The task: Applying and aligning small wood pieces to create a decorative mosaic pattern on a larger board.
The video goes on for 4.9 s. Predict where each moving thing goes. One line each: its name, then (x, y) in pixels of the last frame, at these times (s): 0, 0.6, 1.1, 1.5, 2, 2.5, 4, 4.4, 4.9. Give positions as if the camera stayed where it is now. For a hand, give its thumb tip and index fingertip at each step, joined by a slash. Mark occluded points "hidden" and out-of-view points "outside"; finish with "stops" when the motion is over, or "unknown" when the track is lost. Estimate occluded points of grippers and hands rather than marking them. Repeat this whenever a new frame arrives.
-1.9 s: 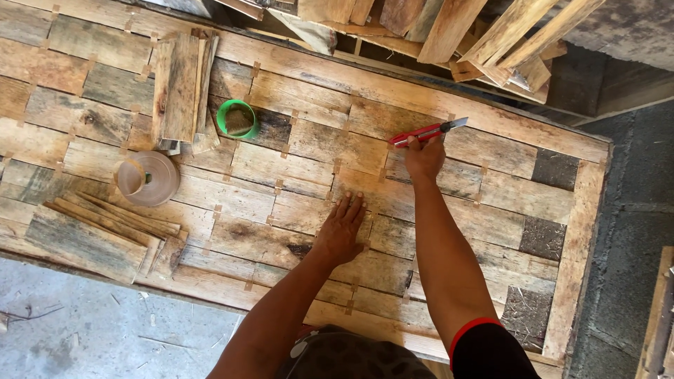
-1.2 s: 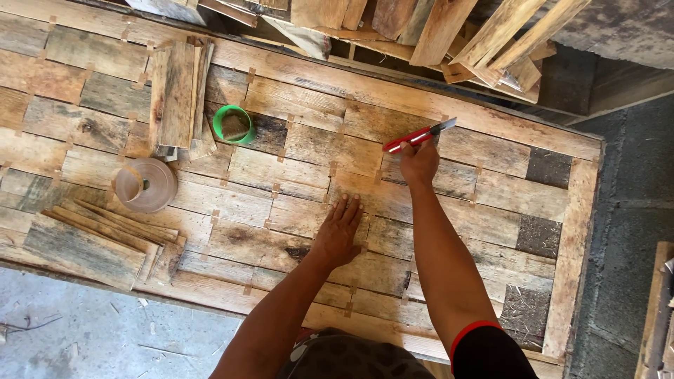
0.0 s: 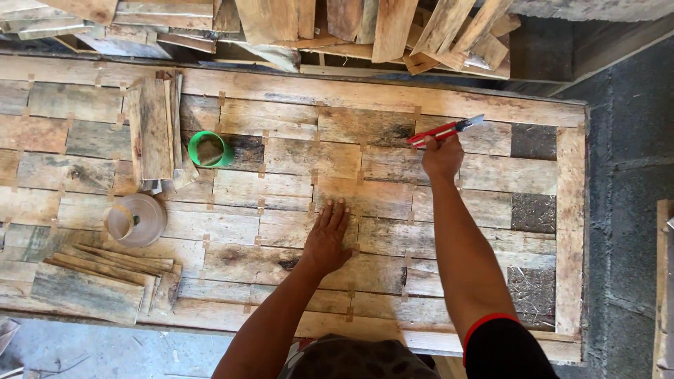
red utility knife: (444, 131) (449, 134) (445, 141) (443, 133) (448, 99) (448, 98) (495, 148) (493, 145) (490, 150)
right hand: (433, 137)/(443, 138) (429, 140)/(439, 138) (430, 148)/(441, 146) (426, 141)/(436, 137) (433, 104)/(444, 104) (430, 104)/(442, 105) (478, 146)/(486, 154) (473, 146)/(483, 152) (468, 151)/(478, 153)

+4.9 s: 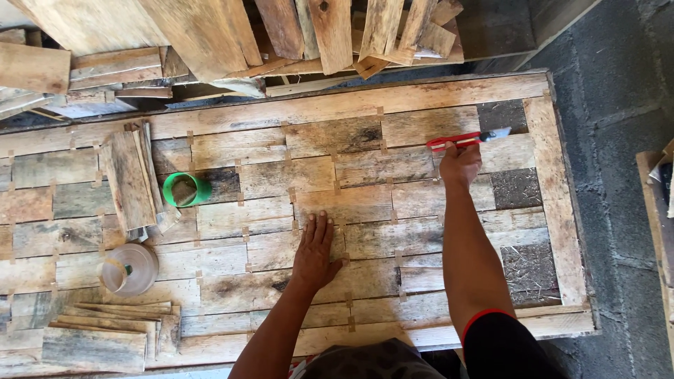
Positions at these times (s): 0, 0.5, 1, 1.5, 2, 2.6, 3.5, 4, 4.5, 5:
red utility knife: (467, 139) (464, 144) (467, 138) (453, 134) (471, 166) (466, 163) (467, 172) (468, 175) (466, 165) (461, 170)
right hand: (445, 144)/(455, 144) (451, 148)/(461, 150) (445, 143)/(457, 145) (446, 139)/(457, 140) (450, 171)/(460, 175) (447, 168)/(459, 171) (448, 177)/(461, 182) (451, 179)/(465, 184) (448, 169)/(460, 172) (450, 174)/(463, 179)

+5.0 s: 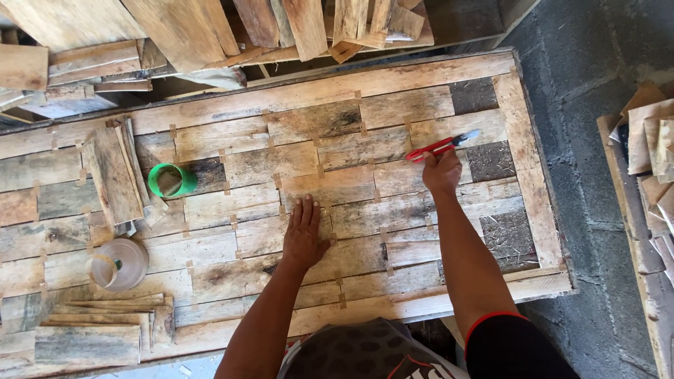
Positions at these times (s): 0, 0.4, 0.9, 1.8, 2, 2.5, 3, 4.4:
red utility knife: (440, 146) (437, 156) (415, 170) (406, 172) (406, 177) (410, 178) (411, 188) (408, 184)
left hand: (334, 240)/(315, 201) (333, 241)/(315, 202) (334, 252)/(322, 218) (351, 282)/(331, 239) (353, 286)/(331, 241) stops
right hand: (430, 151)/(442, 155) (428, 159)/(441, 162) (407, 174)/(419, 177) (394, 182)/(406, 180) (394, 187)/(406, 185) (396, 186)/(408, 186) (397, 196)/(408, 194) (396, 194)/(406, 191)

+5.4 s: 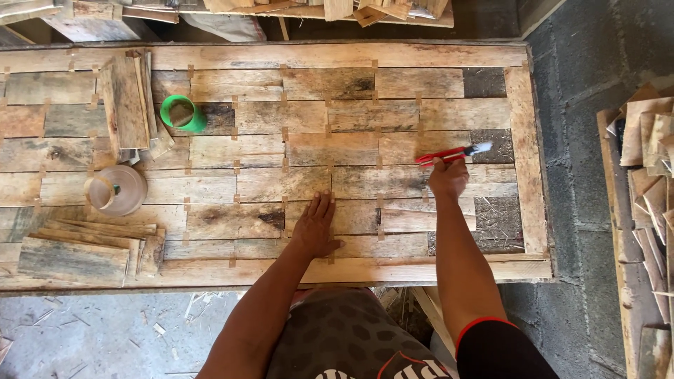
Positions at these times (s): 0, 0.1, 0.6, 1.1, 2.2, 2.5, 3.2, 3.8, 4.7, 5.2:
red utility knife: (451, 155) (456, 155) (455, 162) (452, 164) (442, 165) (407, 186) (401, 183) (402, 180) (404, 189) (407, 194)
left hand: (344, 243)/(332, 196) (344, 243)/(332, 196) (343, 243)/(331, 196) (343, 244)/(330, 197) (342, 243)/(328, 196) (344, 241)/(328, 198) (350, 264)/(333, 225) (349, 269)/(331, 226) stops
right hand: (437, 157)/(447, 160) (439, 157)/(448, 158) (441, 162)/(450, 164) (436, 165)/(447, 167) (424, 172)/(435, 174) (396, 190)/(404, 189) (385, 187)/(395, 188) (386, 185)/(396, 183) (392, 193)/(402, 194) (390, 200)/(399, 201)

